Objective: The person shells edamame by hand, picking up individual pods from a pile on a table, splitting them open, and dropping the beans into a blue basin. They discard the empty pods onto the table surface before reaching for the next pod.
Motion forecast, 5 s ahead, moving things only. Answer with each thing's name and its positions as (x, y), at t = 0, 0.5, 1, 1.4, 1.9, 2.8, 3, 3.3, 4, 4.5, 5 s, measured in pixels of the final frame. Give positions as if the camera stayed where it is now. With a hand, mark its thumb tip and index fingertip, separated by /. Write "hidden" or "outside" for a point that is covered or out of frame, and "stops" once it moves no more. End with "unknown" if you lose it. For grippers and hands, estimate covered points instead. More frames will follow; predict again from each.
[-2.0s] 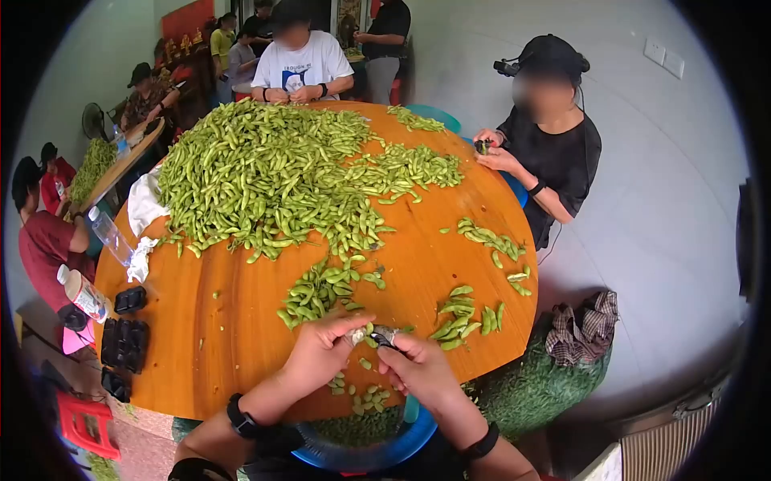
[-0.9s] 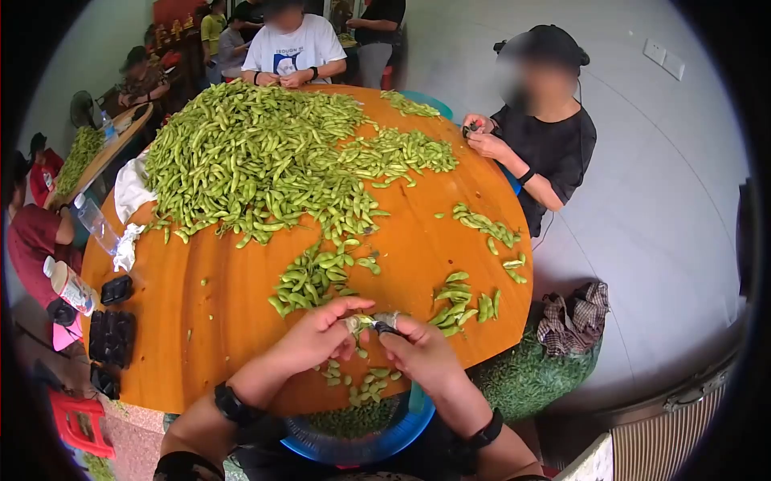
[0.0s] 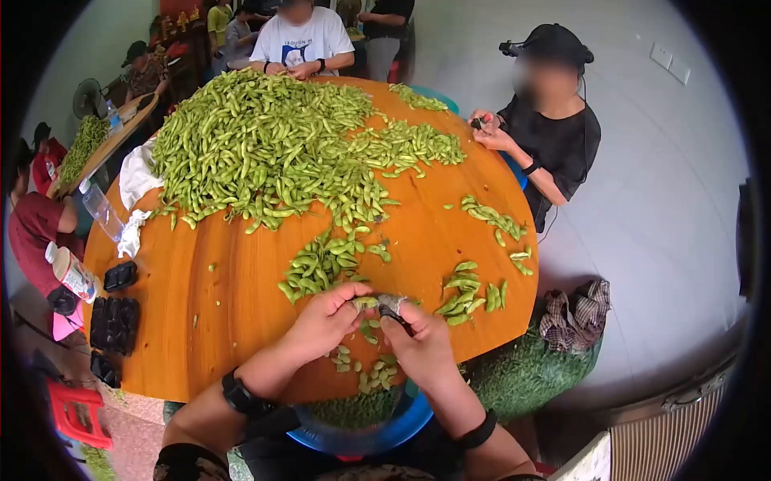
small black shelling tool: (392, 315) (466, 309) (446, 332) (424, 351) (420, 361) (416, 360) (405, 369) (423, 359) (431, 339) (406, 345) (410, 353)
green edamame pod: hidden hidden hidden (405, 347) (403, 354) (396, 353) (391, 356) (404, 348) hidden hidden hidden
left hand: (358, 312)/(375, 297) (344, 319)/(356, 309) (384, 372)/(398, 358) (396, 353)/(408, 340) (396, 358)/(404, 345) (384, 358)/(397, 347) (386, 361)/(391, 351) (372, 358)/(377, 346) (312, 305)/(318, 288) (372, 347)/(388, 325) (377, 363)/(392, 323)
right hand: (385, 322)/(377, 309) (462, 314)/(463, 314) (445, 340)/(445, 333) (423, 364)/(423, 373) (418, 370)/(409, 368) (411, 369)/(400, 362) (404, 379)/(404, 374) (419, 367)/(415, 353) (426, 346)/(427, 338) (403, 354)/(398, 357) (403, 359)/(395, 350)

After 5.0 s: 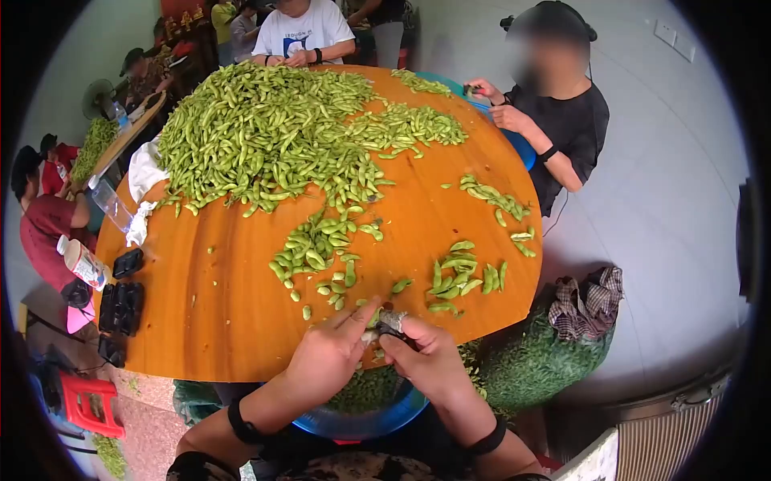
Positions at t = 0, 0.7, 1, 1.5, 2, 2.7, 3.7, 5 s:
small black shelling tool: (392, 332) (392, 328) (391, 328) (394, 329) (399, 328) (408, 324) (392, 351) (399, 355)
green edamame pod: (373, 320) (370, 323) (375, 319) (362, 313) (373, 331) (379, 331) (370, 360) (376, 362)
left hand: (359, 341)/(373, 300) (355, 324)/(373, 312) (362, 332)/(374, 312) (340, 305)/(351, 299) (370, 339)/(373, 325) (368, 340)/(383, 313) (358, 364)/(374, 342) (342, 383)/(353, 367)
right hand: (384, 338)/(377, 329) (391, 338)/(382, 333) (389, 339)/(382, 341) (386, 341)/(376, 332) (381, 332)/(382, 333) (394, 332)/(398, 336) (375, 362)/(373, 356) (382, 364)/(390, 366)

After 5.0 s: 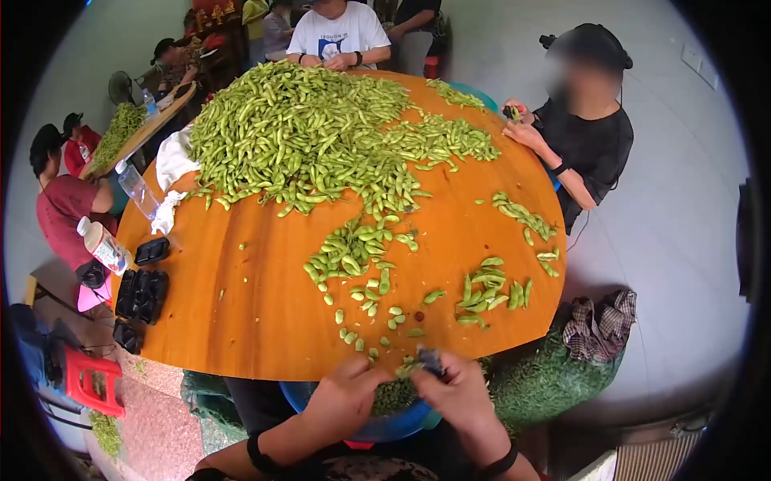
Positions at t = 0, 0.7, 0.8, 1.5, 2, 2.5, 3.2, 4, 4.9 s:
small black shelling tool: (429, 363) (493, 312) (475, 324) (430, 324) (420, 307) (411, 323) (410, 333) (472, 308) (410, 326)
green edamame pod: hidden hidden hidden hidden (373, 297) (393, 313) (396, 327) hidden hidden
left hand: (370, 388)/(383, 372) (361, 386)/(389, 365) (354, 381)/(375, 367) (341, 316)/(354, 290) (361, 300)/(373, 289) (383, 320)/(398, 303) (382, 342)/(392, 317) (362, 313)/(373, 295) (378, 319)/(387, 307)
right hand: (412, 371)/(419, 374) (484, 321)/(492, 310) (468, 328)/(476, 316) (429, 330)/(437, 325) (419, 327)/(418, 324) (408, 334)/(401, 333) (408, 344)/(399, 334) (465, 316)/(465, 306) (408, 337)/(406, 345)

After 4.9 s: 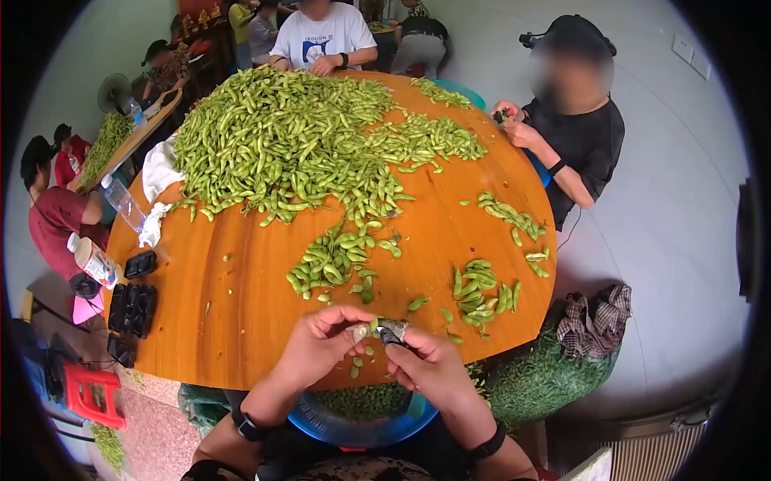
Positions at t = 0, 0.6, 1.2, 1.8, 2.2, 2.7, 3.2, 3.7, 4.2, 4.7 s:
small black shelling tool: (392, 337) (396, 342) (395, 346) (400, 344) (383, 342) (449, 312) (382, 335) (384, 352) (392, 347) (386, 350)
green edamame pod: (373, 326) (378, 332) (372, 334) (371, 351) hidden hidden hidden hidden hidden hidden
green edamame pod: hidden hidden hidden hidden hidden hidden (351, 326) (369, 340) (375, 333) (369, 343)
left hand: (360, 329)/(369, 317) (369, 343)/(378, 328) (371, 344)/(379, 325) (370, 357)/(370, 299) (385, 368)/(379, 295) (286, 309)/(303, 294) (340, 334)/(351, 324) (355, 358)/(366, 330) (353, 356)/(370, 330) (356, 357)/(366, 339)
right hand: (389, 348)/(388, 355) (391, 356)/(383, 344) (384, 354)/(378, 338) (385, 353)/(395, 342) (368, 350)/(377, 342) (445, 322)/(447, 320) (381, 353)/(377, 356) (376, 365)/(369, 352) (382, 357)/(376, 350) (386, 360)/(378, 353)

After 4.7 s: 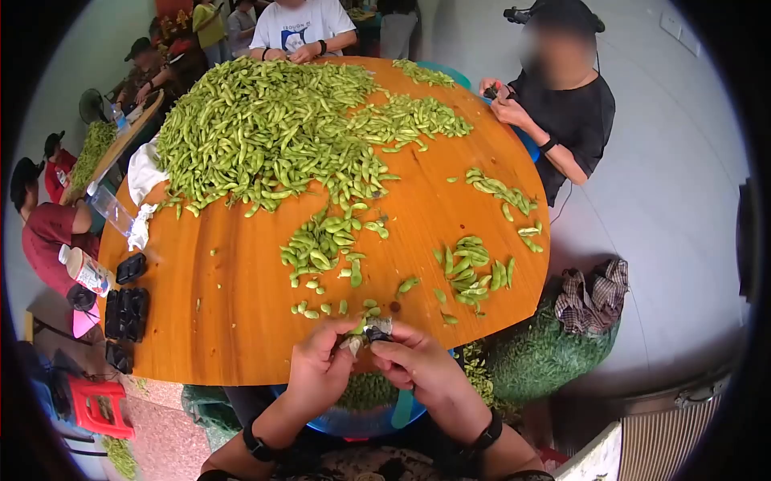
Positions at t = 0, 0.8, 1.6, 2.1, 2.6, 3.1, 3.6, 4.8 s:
small black shelling tool: (377, 334) (384, 336) (373, 334) (375, 332) (401, 316) (378, 359) (375, 331) (386, 299)
green edamame pod: (359, 328) (363, 323) (359, 326) (350, 326) (376, 312) hidden hidden hidden
bunch of shelled green beans: hidden hidden hidden hidden hidden (334, 327) (353, 332) (340, 357)
left hand: (347, 344)/(356, 325) (349, 342)/(360, 309) (343, 338)/(355, 321) (335, 321)/(349, 315) (336, 343)/(346, 326) (286, 317)/(294, 292) (335, 342)/(348, 319) (361, 307)/(373, 280)
right hand: (377, 346)/(369, 338) (377, 346)/(372, 340) (373, 345)/(367, 341) (373, 344)/(366, 340) (393, 334)/(386, 320) (384, 362)/(388, 348) (378, 340)/(372, 326) (384, 312)/(378, 311)

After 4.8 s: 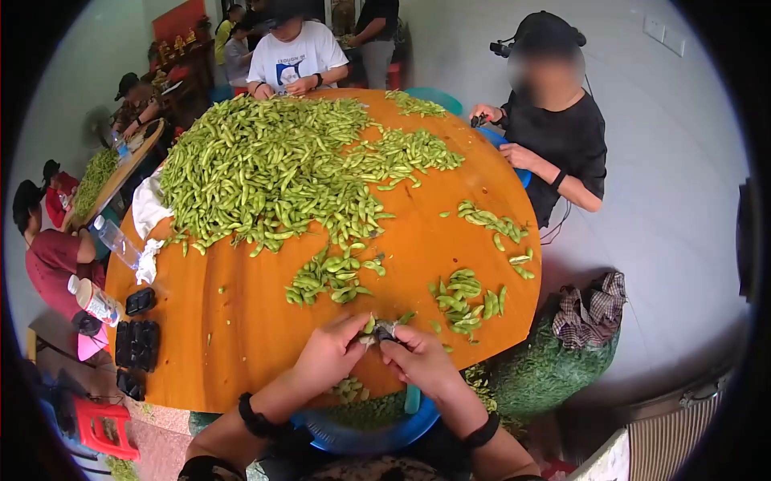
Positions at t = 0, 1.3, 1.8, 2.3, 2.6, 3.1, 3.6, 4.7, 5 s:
small black shelling tool: (384, 333) (375, 321) (375, 329) (379, 322) (379, 326) (381, 331) (386, 338) (451, 328) (398, 335)
left hand: (362, 341)/(372, 316) (357, 326)/(366, 297) (356, 330)/(367, 296) (351, 316)/(370, 311) (360, 322)/(367, 320) (361, 329)/(363, 319) (354, 336)/(366, 324) (335, 307)/(341, 291) (337, 314)/(349, 297)
right hand: (383, 345)/(378, 344) (375, 329)/(368, 326) (373, 335)/(366, 338) (378, 332)/(370, 330) (376, 333)/(369, 329) (382, 340)/(377, 343) (381, 348)/(374, 339) (448, 338)/(441, 338) (396, 347)/(390, 340)

